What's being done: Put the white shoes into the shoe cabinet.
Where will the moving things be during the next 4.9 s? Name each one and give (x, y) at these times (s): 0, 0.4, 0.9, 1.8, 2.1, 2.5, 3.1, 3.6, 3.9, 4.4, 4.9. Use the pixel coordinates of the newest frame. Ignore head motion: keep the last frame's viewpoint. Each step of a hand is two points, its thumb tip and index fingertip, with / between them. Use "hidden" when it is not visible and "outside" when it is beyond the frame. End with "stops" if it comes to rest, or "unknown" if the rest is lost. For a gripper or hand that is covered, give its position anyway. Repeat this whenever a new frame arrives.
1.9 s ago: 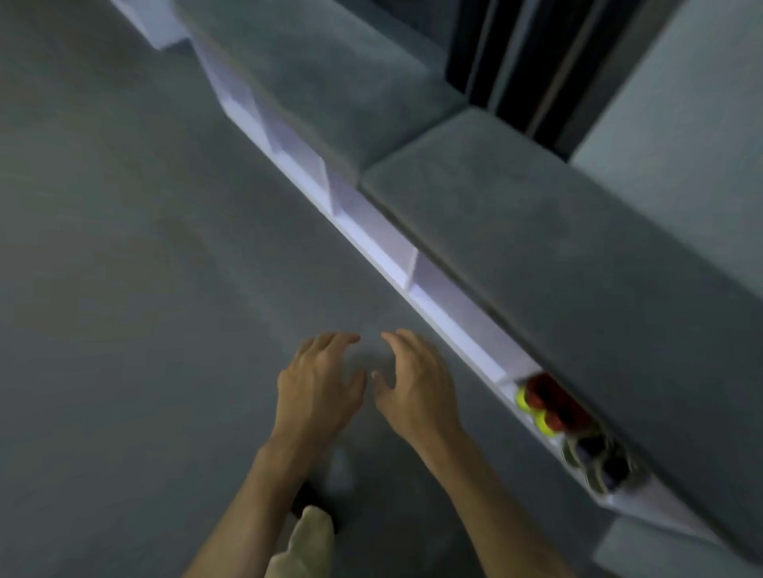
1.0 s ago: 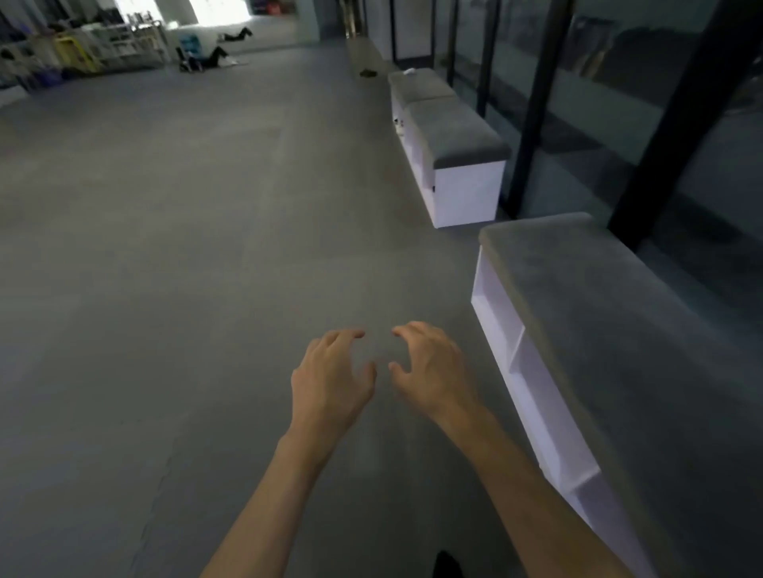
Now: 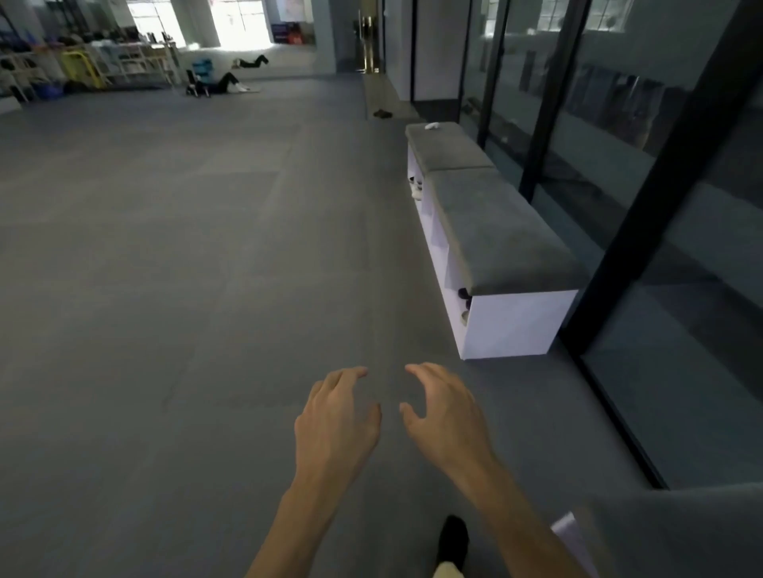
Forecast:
left hand: (380, 388)/(368, 353) (371, 220)/(363, 206) (339, 148)/(335, 141) (340, 97)/(338, 93) (338, 85)/(337, 82) (344, 79)/(343, 76) (356, 68)/(356, 66) (378, 65)/(379, 64) (391, 59)/(392, 58) (418, 61)/(419, 61) (434, 69)/(435, 69)
right hand: (403, 389)/(410, 350) (384, 225)/(385, 208) (349, 151)/(352, 141) (344, 99)/(345, 94) (342, 88)/(344, 83) (346, 82)/(349, 79) (359, 69)/(362, 66) (380, 67)/(383, 65) (393, 61)/(396, 59) (419, 63)/(422, 61) (436, 71)/(438, 71)

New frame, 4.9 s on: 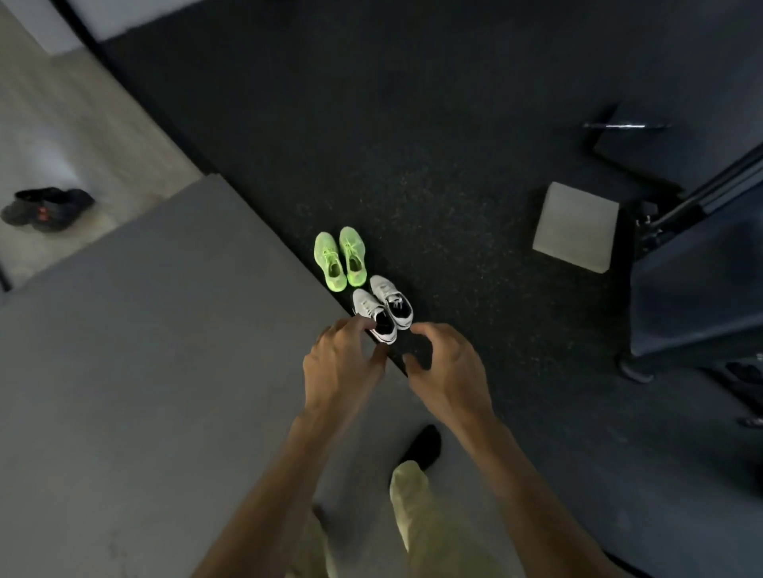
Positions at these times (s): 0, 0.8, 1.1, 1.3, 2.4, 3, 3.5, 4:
white sneaker: (374, 315) (374, 315) (374, 315) (372, 310) (405, 278) (511, 299) outside hidden
white sneaker: (392, 301) (392, 301) (392, 301) (393, 297) (443, 278) (583, 345) outside hidden
left hand: (383, 339)/(378, 320) (384, 316)/(376, 310) (383, 321)/(370, 311) (385, 324)/(371, 309) (409, 289)/(411, 260) (491, 322)/(543, 267) outside unknown
right hand: (406, 355)/(413, 324) (392, 318)/(395, 308) (390, 320)/(393, 310) (389, 320)/(392, 309) (419, 294)/(430, 287) (514, 340)/(545, 344) outside unknown

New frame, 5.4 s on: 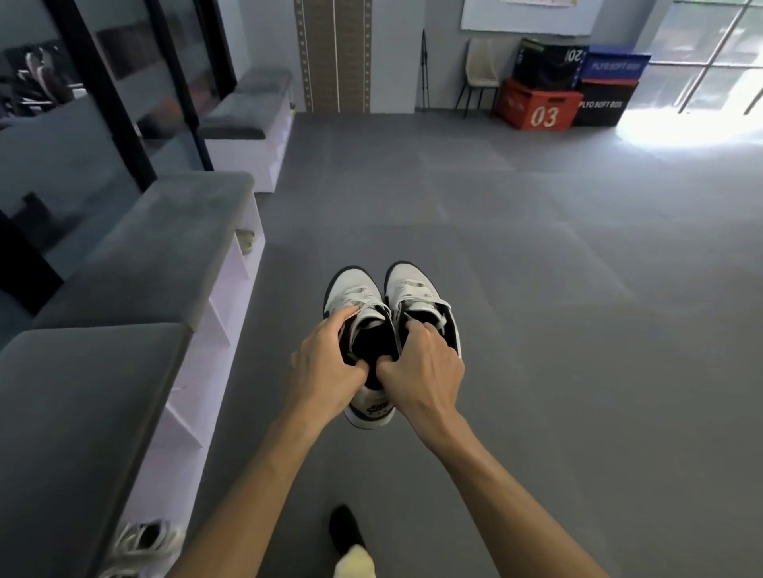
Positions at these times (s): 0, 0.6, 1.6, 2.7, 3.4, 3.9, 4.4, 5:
white sneaker: (362, 331) (378, 156) (364, 72) (363, 45) (350, 38) (336, 36) (324, 35) (313, 50)
white sneaker: (422, 316) (406, 144) (378, 64) (372, 40) (357, 34) (342, 32) (327, 31) (313, 45)
left hand: (366, 353)/(360, 297) (381, 166)/(379, 139) (366, 77)/(363, 62) (366, 50)/(362, 41) (353, 42)/(349, 34) (340, 40)/(335, 34) (327, 38)/(321, 33) (317, 53)/(310, 52)
right hand: (392, 356)/(406, 349) (393, 169)/(401, 165) (373, 78)/(376, 75) (369, 51)/(371, 49) (355, 43)/(356, 42) (341, 40)/(342, 39) (328, 39)/(327, 38) (317, 53)/(315, 52)

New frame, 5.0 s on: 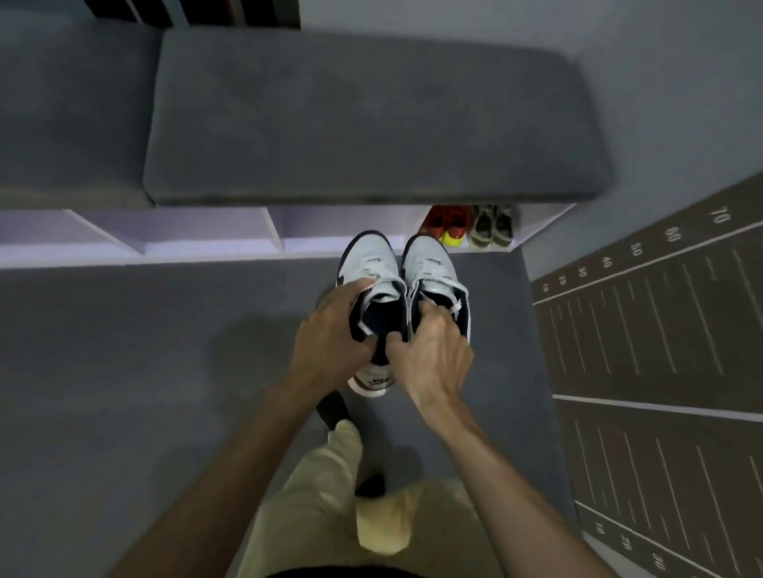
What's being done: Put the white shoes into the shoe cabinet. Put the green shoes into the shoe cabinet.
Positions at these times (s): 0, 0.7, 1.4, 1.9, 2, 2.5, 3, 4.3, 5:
white sneaker: (374, 300) (374, 269) (371, 232) (368, 230) (368, 229) (368, 230) (368, 230) hidden hidden
white sneaker: (435, 290) (399, 260) (391, 227) (388, 228) (389, 228) (390, 228) (390, 228) hidden hidden
left hand: (376, 331)/(370, 278) (375, 285)/(368, 259) (370, 240)/(364, 220) (361, 230)/(361, 213) (358, 230)/(361, 213) (359, 239)/(352, 227) (305, 307)/(292, 299) unknown
right hand: (398, 330)/(416, 311) (387, 281)/(393, 277) (378, 237)/(384, 234) (381, 229)/(383, 232) (382, 231)/(384, 232) (373, 240)/(375, 231) (325, 284)/(316, 267) unknown

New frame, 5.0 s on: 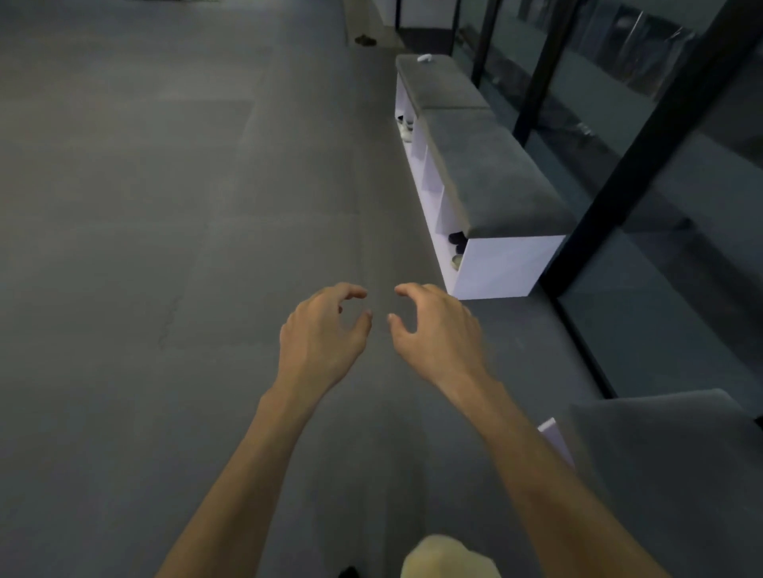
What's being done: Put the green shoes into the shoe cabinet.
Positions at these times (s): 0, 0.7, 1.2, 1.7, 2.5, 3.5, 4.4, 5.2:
left hand: (368, 305)/(367, 287) (345, 118)/(343, 113) (323, 43)/(322, 40) (326, 13)/(325, 10) outside outside outside (425, 30)/(425, 31)
right hand: (391, 308)/(399, 279) (359, 115)/(361, 109) (335, 43)/(338, 39) (332, 11)/(334, 8) outside outside outside (428, 31)/(429, 31)

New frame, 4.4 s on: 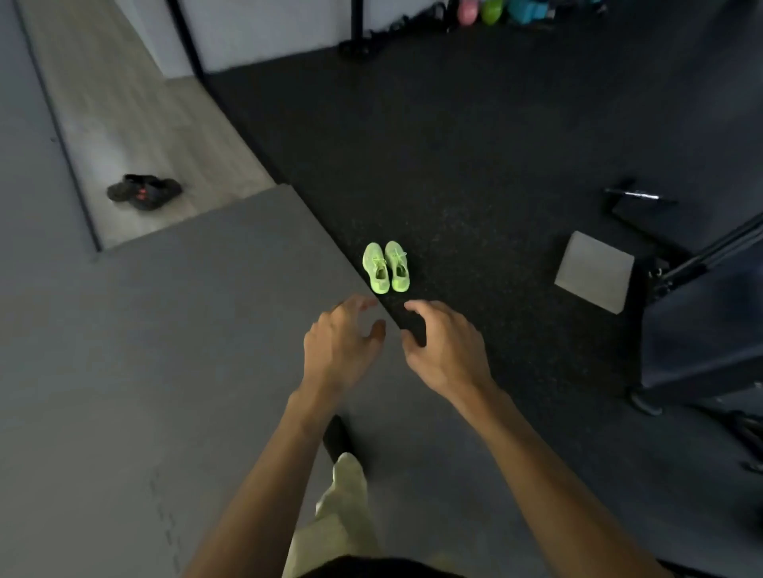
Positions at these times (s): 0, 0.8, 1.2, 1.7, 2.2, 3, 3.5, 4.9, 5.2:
neon green sneaker: (376, 268) (376, 268) (376, 268) (376, 265) (382, 271) (421, 198) (514, 175) hidden hidden
neon green sneaker: (397, 266) (397, 266) (397, 266) (397, 262) (402, 273) (450, 206) (547, 213) hidden hidden
left hand: (383, 313)/(378, 293) (391, 259)/(387, 255) (381, 276)/(375, 272) (386, 276)/(380, 272) (387, 293)/(385, 290) (429, 212)/(427, 206) (495, 191)/(498, 186) unknown
right hand: (403, 326)/(407, 297) (404, 264)/(404, 257) (391, 281)/(391, 273) (390, 283)/(390, 273) (391, 294)/(388, 281) (429, 215)/(431, 201) (489, 200)/(505, 179) unknown

